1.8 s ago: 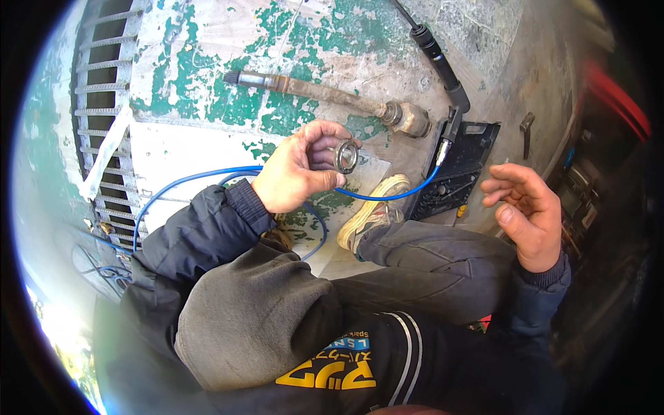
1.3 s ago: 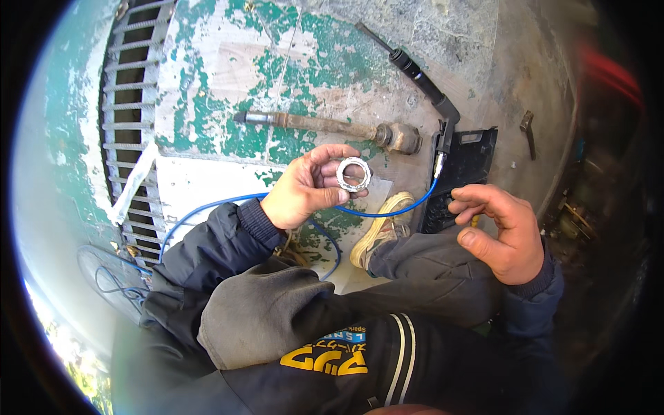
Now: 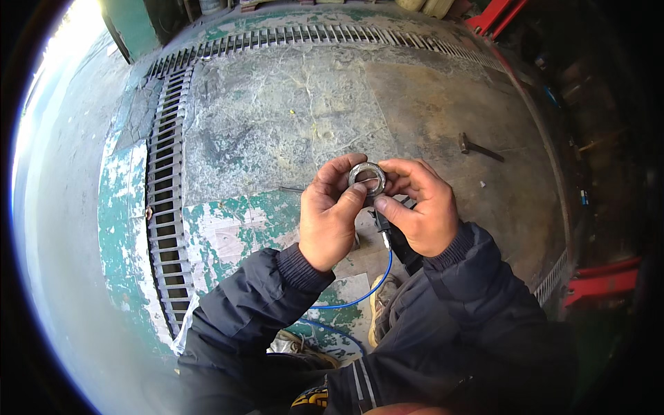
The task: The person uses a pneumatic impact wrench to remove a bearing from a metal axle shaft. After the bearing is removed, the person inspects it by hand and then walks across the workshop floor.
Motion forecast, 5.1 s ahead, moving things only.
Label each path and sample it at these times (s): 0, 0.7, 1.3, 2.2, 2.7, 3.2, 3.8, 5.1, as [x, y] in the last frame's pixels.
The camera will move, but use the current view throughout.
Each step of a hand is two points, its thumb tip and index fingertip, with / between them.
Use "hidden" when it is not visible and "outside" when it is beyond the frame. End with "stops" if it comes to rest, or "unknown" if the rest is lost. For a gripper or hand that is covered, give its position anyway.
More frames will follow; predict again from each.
metal bearing ring: [366, 179] [350, 188] [352, 190] [355, 187] [357, 189] [357, 191] [353, 195] [353, 202]
left hand: [363, 185]/[361, 158] [354, 185]/[352, 169] [360, 197]/[354, 170] [354, 209]/[348, 167] [360, 208]/[349, 172] [359, 212]/[347, 174] [362, 214]/[346, 173] [361, 223]/[352, 181]
right hand: [383, 201]/[383, 167] [370, 207]/[367, 176] [371, 205]/[368, 176] [372, 202]/[367, 173] [372, 202]/[367, 176] [369, 202]/[364, 179] [373, 200]/[358, 178] [375, 193]/[365, 179]

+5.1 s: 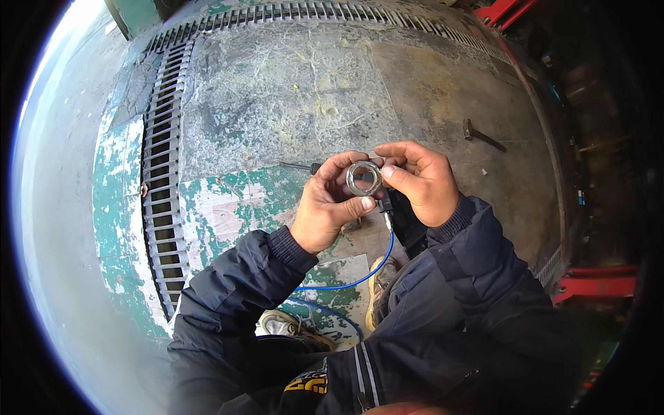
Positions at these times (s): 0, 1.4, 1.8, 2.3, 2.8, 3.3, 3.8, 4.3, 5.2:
metal bearing ring: [363, 178] [364, 175] [363, 171] [354, 166] [314, 176] [309, 176] [321, 183] stops
left hand: [373, 201]/[364, 156] [364, 195]/[360, 149] [360, 182]/[365, 158] [346, 173]/[359, 156] [314, 183]/[313, 160] [309, 175]/[312, 159] [327, 203]/[323, 165] [331, 207]/[328, 169] [329, 203]/[322, 167]
right hand: [386, 170]/[377, 155] [385, 173]/[379, 156] [390, 167]/[383, 151] [391, 169]/[385, 152] [404, 173]/[389, 149] [394, 172]/[379, 150] [384, 177]/[373, 155] [388, 179]/[377, 156] [394, 177]/[377, 154]

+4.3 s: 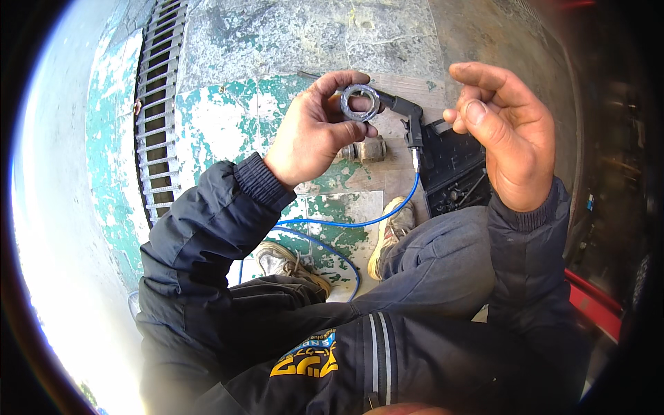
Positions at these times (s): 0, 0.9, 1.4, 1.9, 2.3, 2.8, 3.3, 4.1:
metal bearing ring: [360, 103] [355, 97] [352, 98] [359, 108] [361, 110] [357, 119] [388, 282] hidden
left hand: [365, 130]/[367, 80] [363, 124]/[360, 76] [360, 124]/[358, 77] [364, 136]/[363, 87] [371, 138]/[363, 90] [374, 146]/[354, 107] [424, 308]/[369, 247] [454, 414]/[457, 393]
right hand: [469, 109]/[453, 72] [478, 109]/[453, 70] [469, 104]/[444, 66] [467, 104]/[445, 66] [470, 110]/[449, 73] [441, 125]/[429, 90] [419, 255]/[417, 242] [395, 414]/[400, 406]

